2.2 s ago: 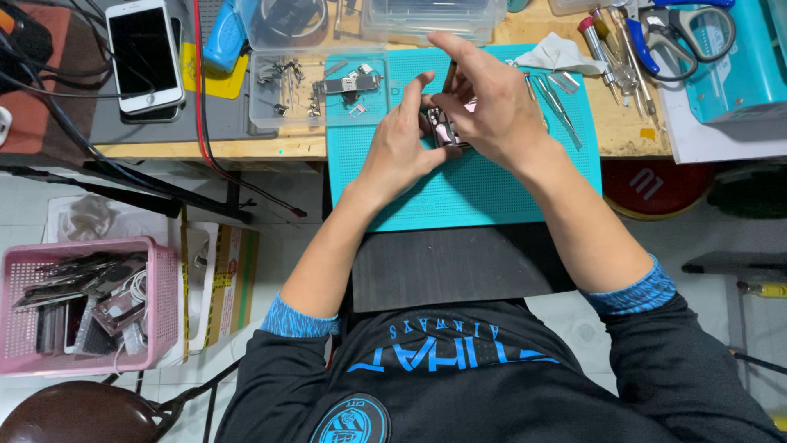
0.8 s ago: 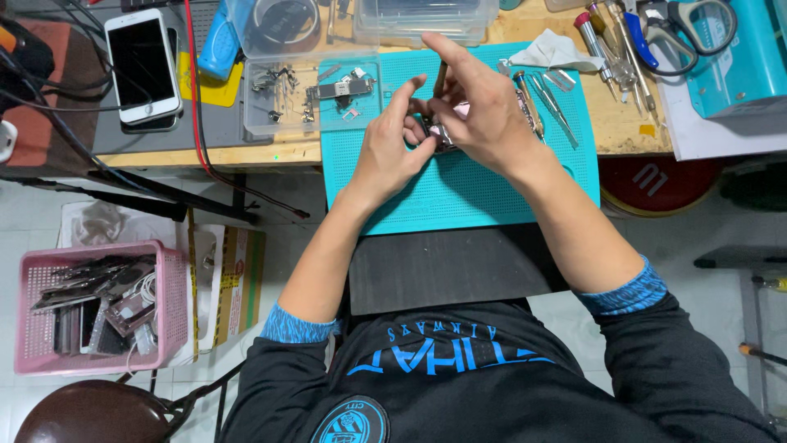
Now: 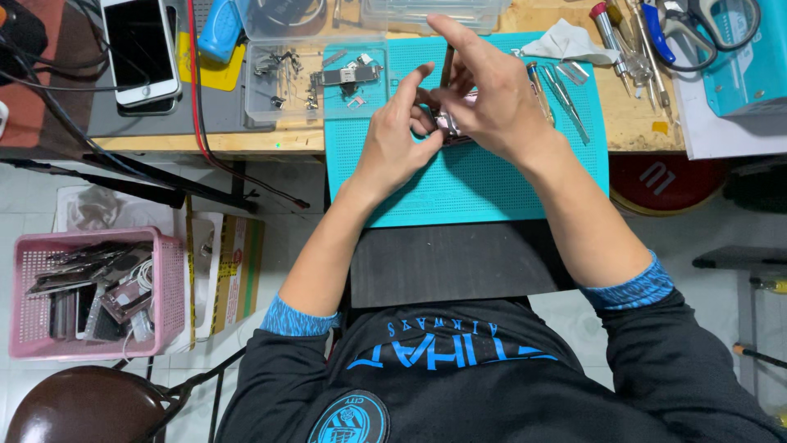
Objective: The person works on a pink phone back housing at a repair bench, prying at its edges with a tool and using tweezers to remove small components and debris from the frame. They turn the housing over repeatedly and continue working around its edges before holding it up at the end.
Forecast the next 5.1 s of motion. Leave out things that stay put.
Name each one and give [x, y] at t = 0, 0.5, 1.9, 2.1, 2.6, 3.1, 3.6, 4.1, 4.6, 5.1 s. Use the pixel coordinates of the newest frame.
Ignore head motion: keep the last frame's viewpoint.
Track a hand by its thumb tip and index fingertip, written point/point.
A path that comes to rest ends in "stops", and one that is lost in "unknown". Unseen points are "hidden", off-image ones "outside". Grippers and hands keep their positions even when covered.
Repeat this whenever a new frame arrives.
pink phone back housing: [460, 121] [465, 117] [492, 113] [492, 112] [476, 107] [467, 90] [446, 104] [438, 134] stops
brass precision screwdriver: [446, 70] [456, 66] [569, 65] [561, 71] [569, 69] stops
curved metal tweezers: [564, 102] [564, 102] [564, 102] [564, 102] [544, 84] [522, 64] [498, 65] [490, 97] [490, 99] [484, 99]
left hand: [439, 133]/[429, 64] [441, 133]/[431, 72] [475, 155]/[471, 88] [471, 148]/[465, 84] [455, 140]/[453, 55] [445, 108]/[446, 32] [445, 92]/[447, 45] [440, 95]/[459, 96] stops
right hand: [436, 94]/[436, 16] [452, 92]/[452, 11] [574, 74]/[576, 57] [570, 72]/[573, 61] [569, 80]/[574, 75] [488, 69]/[496, 49] [474, 77]/[478, 71] [469, 102]/[468, 73] [473, 102]/[476, 82] [471, 101]/[475, 83]

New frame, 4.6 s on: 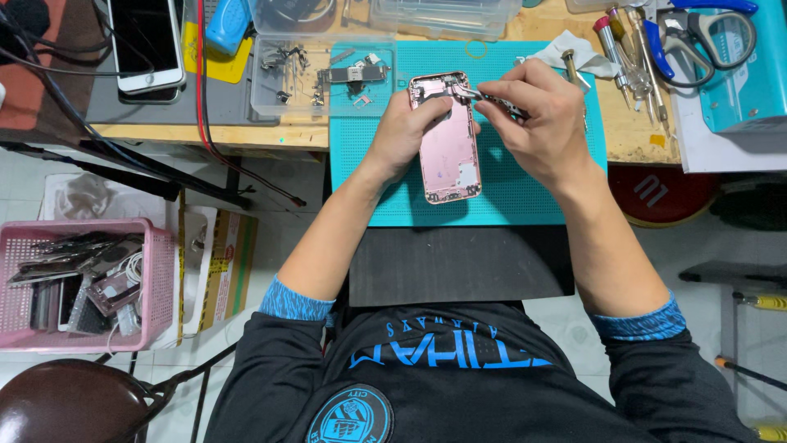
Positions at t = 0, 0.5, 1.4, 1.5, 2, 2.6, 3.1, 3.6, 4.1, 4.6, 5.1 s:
pink phone back housing: [445, 138] [445, 138] [446, 141] [447, 141] [448, 141] [448, 141] [448, 143] [427, 132] [254, 123] [318, 111] [343, 110]
curved metal tweezers: [499, 103] [493, 103] [482, 90] [482, 90] [480, 101] [480, 97] [492, 104] [484, 70] [324, 75] [354, 78] [410, 62]
small metal bracket: hidden hidden [457, 86] [457, 86] [457, 86] [459, 88] [459, 88] [463, 59] hidden hidden hidden
left hand: [447, 101]/[470, 103] [447, 100]/[469, 102] [451, 103]/[469, 108] [452, 104]/[465, 108] [452, 103]/[465, 109] [452, 104]/[466, 107] [454, 104]/[468, 110] [424, 91]/[441, 94] [222, 92]/[237, 75] [296, 75]/[320, 66] [324, 69]/[349, 62]
right hand: [481, 106]/[484, 86] [478, 105]/[483, 87] [487, 96]/[491, 84] [489, 94]/[495, 83] [479, 104]/[482, 89] [486, 101]/[489, 96] [488, 101]/[491, 99] [502, 72]/[499, 81] [329, 76]/[336, 72] [370, 81]/[340, 62] [403, 71]/[393, 20]

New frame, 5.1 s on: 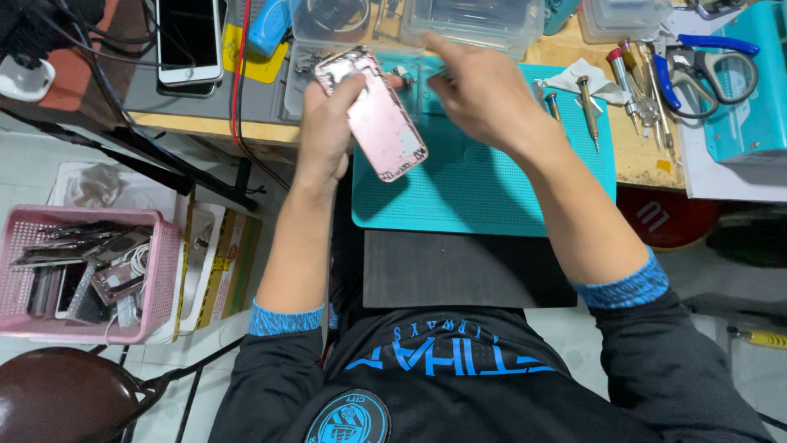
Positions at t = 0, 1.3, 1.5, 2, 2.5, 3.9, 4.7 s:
pink phone back housing: [373, 114] [473, 150] [471, 146] [478, 142] [481, 142] [481, 143] [484, 161]
curved metal tweezers: [440, 74] [523, 111] [532, 115] [526, 125] [525, 130] [531, 122] [521, 137]
left hand: [360, 75]/[382, 70] [484, 116]/[483, 102] [479, 113]/[479, 99] [472, 111]/[474, 79] [472, 112]/[472, 74] [477, 102]/[471, 76] [477, 124]/[469, 120]
right hand: [432, 82]/[427, 35] [523, 114]/[525, 105] [528, 118]/[530, 108] [519, 125]/[523, 116] [520, 128]/[523, 122] [524, 118]/[525, 111] [510, 142]/[519, 131]

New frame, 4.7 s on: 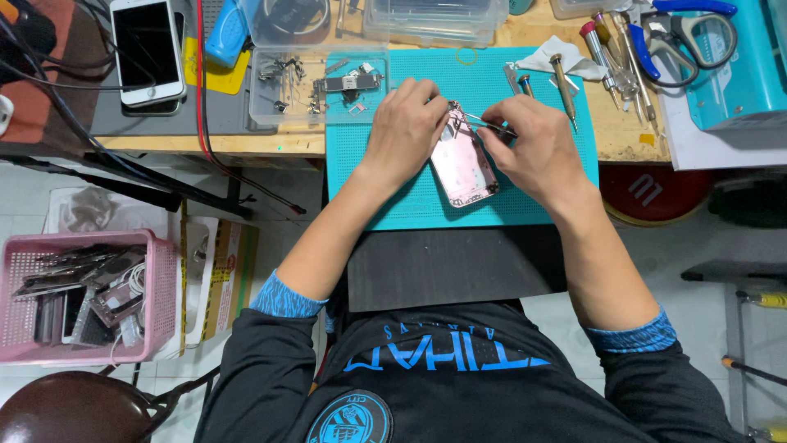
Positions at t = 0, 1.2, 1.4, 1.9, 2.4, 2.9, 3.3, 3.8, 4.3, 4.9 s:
curved metal tweezers: [492, 126] [495, 125] [496, 120] [487, 120] [482, 120] [479, 120] [476, 119] [483, 117] [493, 89] [484, 105]
black flex cable: [451, 124] [453, 120] [454, 119] [451, 120] [450, 116] [449, 117] [449, 116] [447, 114] [451, 116] [457, 107]
left hand: [448, 116]/[439, 112] [445, 107]/[438, 106] [437, 111]/[436, 104] [437, 108]/[433, 108] [434, 107]/[432, 107] [434, 107]/[433, 107] [433, 110]/[433, 107] [432, 108]/[432, 104] [438, 105]/[435, 99] [443, 99]/[436, 94]
right hand: [482, 131]/[490, 119] [484, 126]/[493, 120] [482, 122]/[492, 113] [471, 123]/[480, 114] [467, 123]/[480, 114] [466, 123]/[477, 119] [466, 123]/[476, 118] [469, 117]/[483, 114] [483, 99]/[498, 91] [478, 114]/[488, 115]

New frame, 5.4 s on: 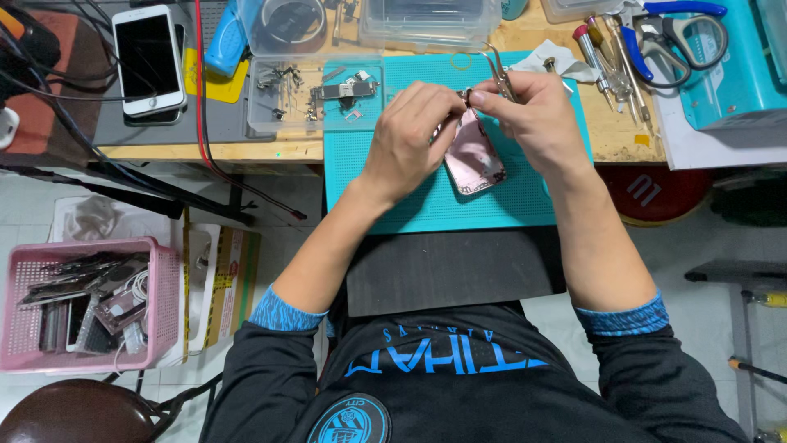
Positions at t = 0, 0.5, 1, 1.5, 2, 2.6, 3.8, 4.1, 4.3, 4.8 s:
curved metal tweezers: [503, 79] [511, 75] [508, 78] [508, 84] [514, 77] [500, 89] [497, 100] [498, 112] stops
left hand: [458, 121]/[456, 109] [468, 120]/[438, 67] [458, 116]/[458, 112] [461, 123]/[419, 62] [465, 119]/[459, 110] [454, 120]/[454, 119] [398, 105]/[389, 89] [455, 149]/[448, 128] [451, 147]/[447, 116] [442, 136]/[435, 73]
right hand: [477, 97]/[476, 98] [480, 99]/[483, 95] [473, 103]/[477, 95] [479, 105]/[482, 108] [483, 99]/[485, 103] [469, 111]/[472, 108] [478, 113]/[497, 111] [481, 123]/[499, 123] [480, 121]/[499, 119] [480, 128]/[490, 122]

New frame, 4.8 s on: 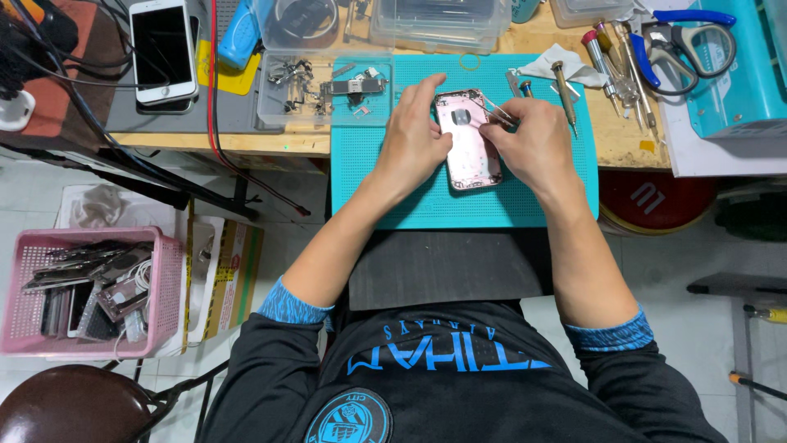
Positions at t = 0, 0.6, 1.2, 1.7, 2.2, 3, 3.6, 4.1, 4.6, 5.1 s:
pink phone back housing: [467, 140] [463, 128] [467, 128] [461, 143] [463, 139] [469, 120] [468, 121] [480, 115] stops
curved metal tweezers: [500, 116] [511, 95] [516, 89] [518, 78] [518, 73] [520, 77] [522, 82] [533, 72] stops
left hand: [448, 135]/[444, 72] [447, 90]/[450, 82] [446, 82]/[451, 83] [461, 95]/[460, 87] [454, 89]/[459, 84] [442, 83]/[449, 77] [440, 82]/[447, 73] [459, 115]/[470, 87] [455, 113]/[467, 83] [453, 109]/[462, 80]
right hand: [486, 128]/[496, 122] [484, 109]/[482, 99] [486, 106]/[486, 99] [485, 100]/[487, 92] [486, 92]/[485, 85] [491, 94]/[488, 89] [489, 99]/[489, 95] [506, 86]/[498, 84] [512, 90]/[505, 96] [509, 94]/[504, 101]

